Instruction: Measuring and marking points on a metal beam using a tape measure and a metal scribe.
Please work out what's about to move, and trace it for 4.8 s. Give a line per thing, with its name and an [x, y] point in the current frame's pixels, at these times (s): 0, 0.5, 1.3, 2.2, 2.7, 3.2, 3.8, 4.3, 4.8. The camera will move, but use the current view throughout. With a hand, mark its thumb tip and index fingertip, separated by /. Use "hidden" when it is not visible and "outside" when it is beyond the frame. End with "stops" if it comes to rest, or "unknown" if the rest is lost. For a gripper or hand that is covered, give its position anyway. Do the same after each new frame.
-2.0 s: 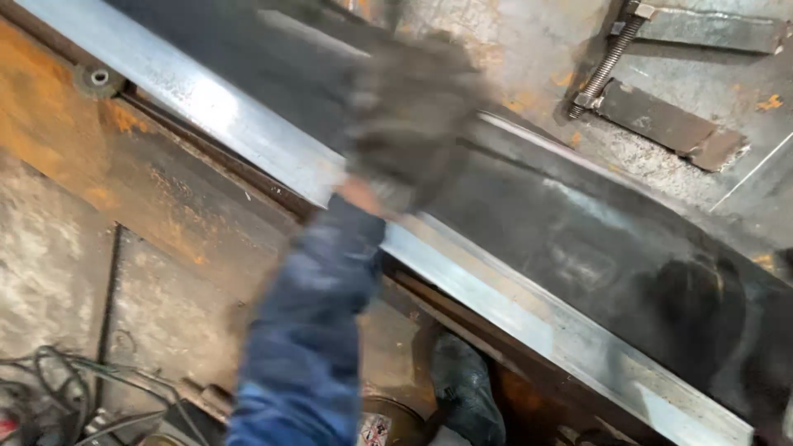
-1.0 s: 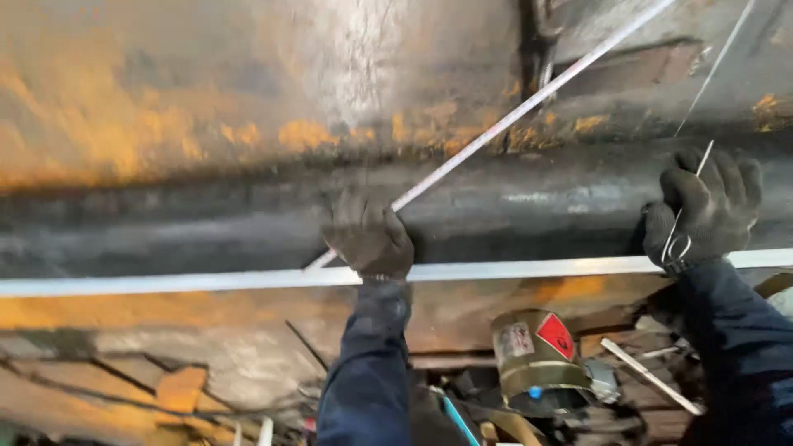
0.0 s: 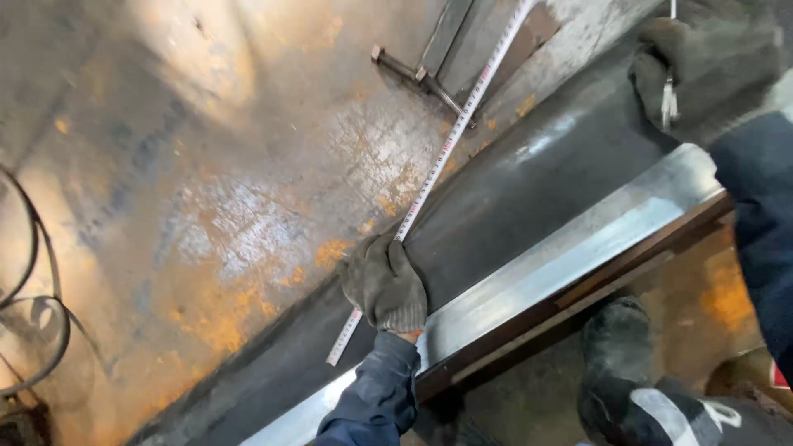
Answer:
white tape measure: [434, 173] [452, 227] [441, 281] [419, 301] [417, 300] [418, 300] [383, 318] [379, 325] [384, 317]
metal scribe with looped end: [670, 74] [733, 160] [664, 160] [596, 202] [591, 206] [593, 209] hidden hidden [628, 179]
left hand: [390, 240]/[385, 234] [337, 341]/[328, 329] [267, 402]/[260, 392] [313, 372]/[310, 366] [310, 370]/[305, 365] [309, 372]/[306, 365] [310, 376]/[305, 371] [313, 375]/[306, 367] [311, 379]/[306, 374]
right hand: [676, 69]/[688, 45] [702, 135]/[711, 124] [637, 144]/[641, 127] [569, 192]/[568, 180] [567, 196]/[565, 186] [563, 204]/[566, 190] unknown

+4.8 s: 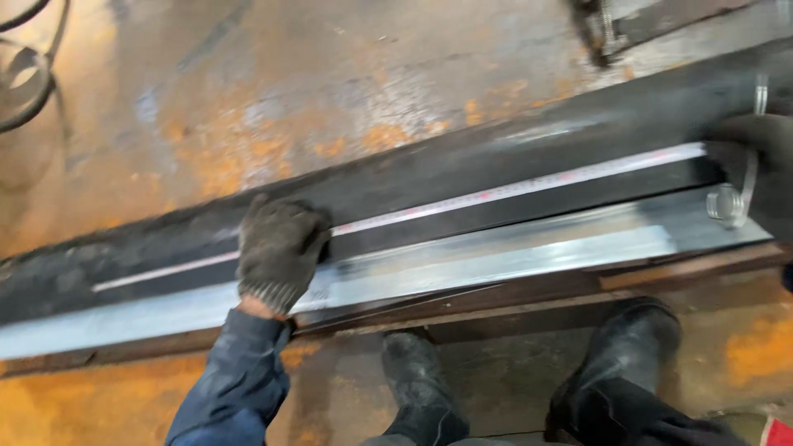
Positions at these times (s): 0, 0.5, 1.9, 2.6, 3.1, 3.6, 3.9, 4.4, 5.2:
white tape measure: [428, 208] [438, 209] [424, 210] [362, 227] stops
metal scribe with looped end: [747, 173] [745, 169] [676, 251] [464, 269] [461, 266] [472, 261] [462, 257] [444, 242] [456, 211]
left hand: [326, 232]/[323, 224] [334, 233]/[329, 223] [341, 231]/[337, 228] [337, 234]/[338, 230] [338, 234]/[340, 228] [337, 234]/[340, 228] [338, 234]/[340, 230] [334, 236]/[337, 232] [329, 228]/[336, 224]
right hand: [750, 153]/[747, 141] [704, 150]/[723, 138] [623, 245]/[611, 223] [423, 250]/[423, 234] [420, 248]/[418, 235] [426, 249]/[425, 235] [421, 243]/[418, 228] [401, 216]/[397, 202] [427, 217]/[427, 209]

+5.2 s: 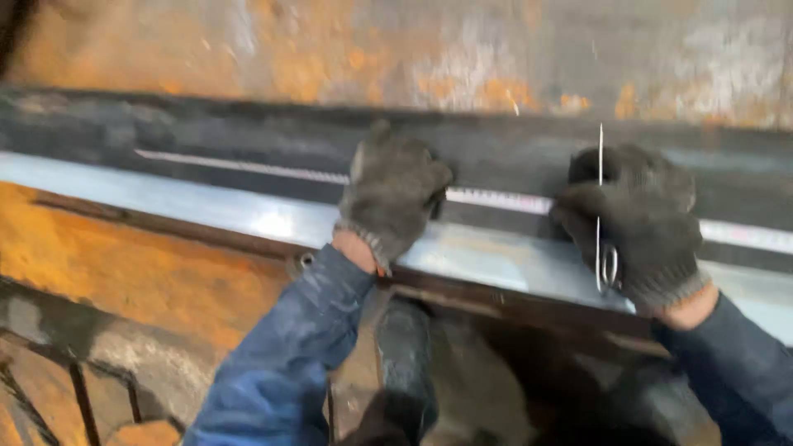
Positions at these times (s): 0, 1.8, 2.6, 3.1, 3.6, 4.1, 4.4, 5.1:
white tape measure: [477, 198] [315, 174] [321, 177] [289, 177] [293, 175] [291, 178] [293, 176] [272, 177]
metal scribe with looped end: [602, 223] hidden hidden [336, 218] [338, 215] [344, 213] [334, 213] [335, 201]
left hand: [431, 185]/[442, 183] [256, 163]/[249, 158] [269, 167]/[263, 158] [260, 171]/[258, 163] [267, 167]/[265, 156] [267, 171]/[262, 165] [265, 168]/[263, 162] [251, 171]/[257, 156]

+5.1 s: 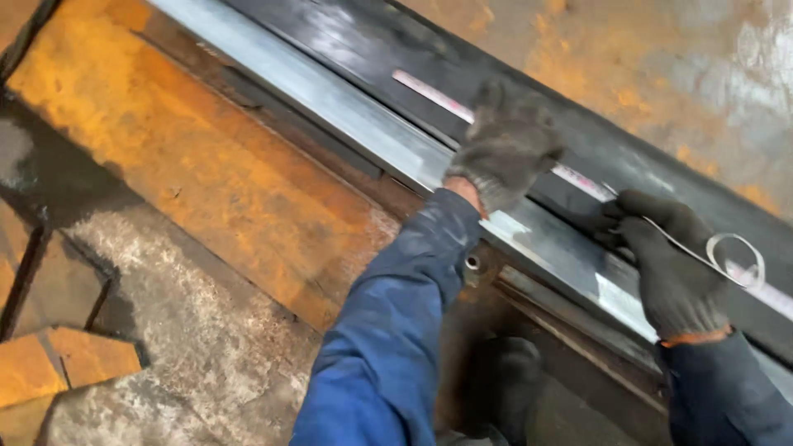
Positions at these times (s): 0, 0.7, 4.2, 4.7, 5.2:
white tape measure: [576, 180] [455, 103] [559, 326] [460, 182] [446, 27]
metal scribe with looped end: [696, 248] outside hidden hidden [557, 120]
left hand: [560, 162]/[565, 150] [547, 156]/[554, 130] [525, 314]/[546, 309] [435, 166]/[445, 161] [429, 5]/[441, 5]
right hand: [632, 226]/[623, 203] [402, 43]/[398, 39] unknown

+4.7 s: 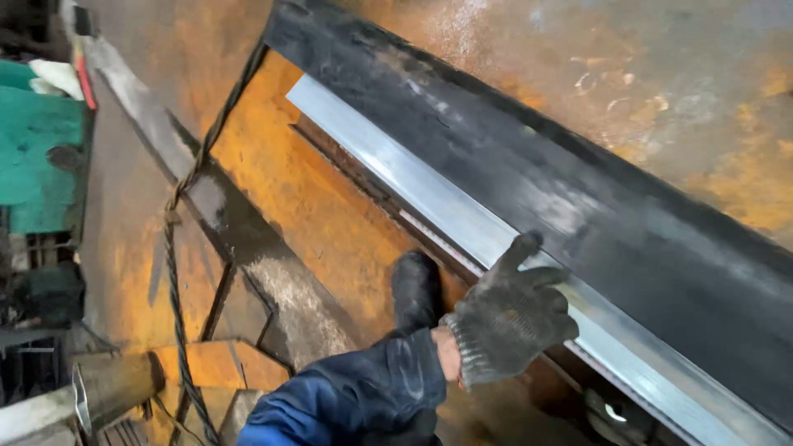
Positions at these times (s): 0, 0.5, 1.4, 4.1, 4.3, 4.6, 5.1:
white tape measure: [595, 365] [587, 166] [512, 175] [398, 106] [423, 125] [423, 130] [412, 127]
metal scribe with looped end: hidden [749, 278] outside hidden [656, 279] [649, 273] [612, 258]
left hand: [564, 334]/[576, 335] [566, 135]/[581, 135] [428, 98]/[432, 96] [356, 82]/[358, 66] [358, 84]/[362, 77] [356, 87]/[359, 84] [347, 83]/[350, 75]

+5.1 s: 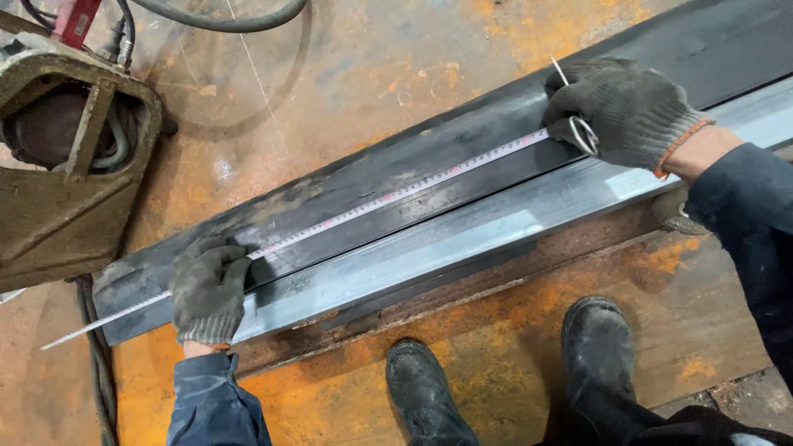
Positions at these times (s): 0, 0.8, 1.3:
white tape measure: [347, 216] [327, 223] [328, 216]
metal scribe with looped end: [575, 114] [532, 126] [535, 119]
left hand: [244, 261]/[241, 253] [214, 272]/[206, 266] [213, 272]/[205, 266]
right hand: [561, 124]/[552, 119] [522, 143]/[515, 132] [526, 129]/[514, 124]

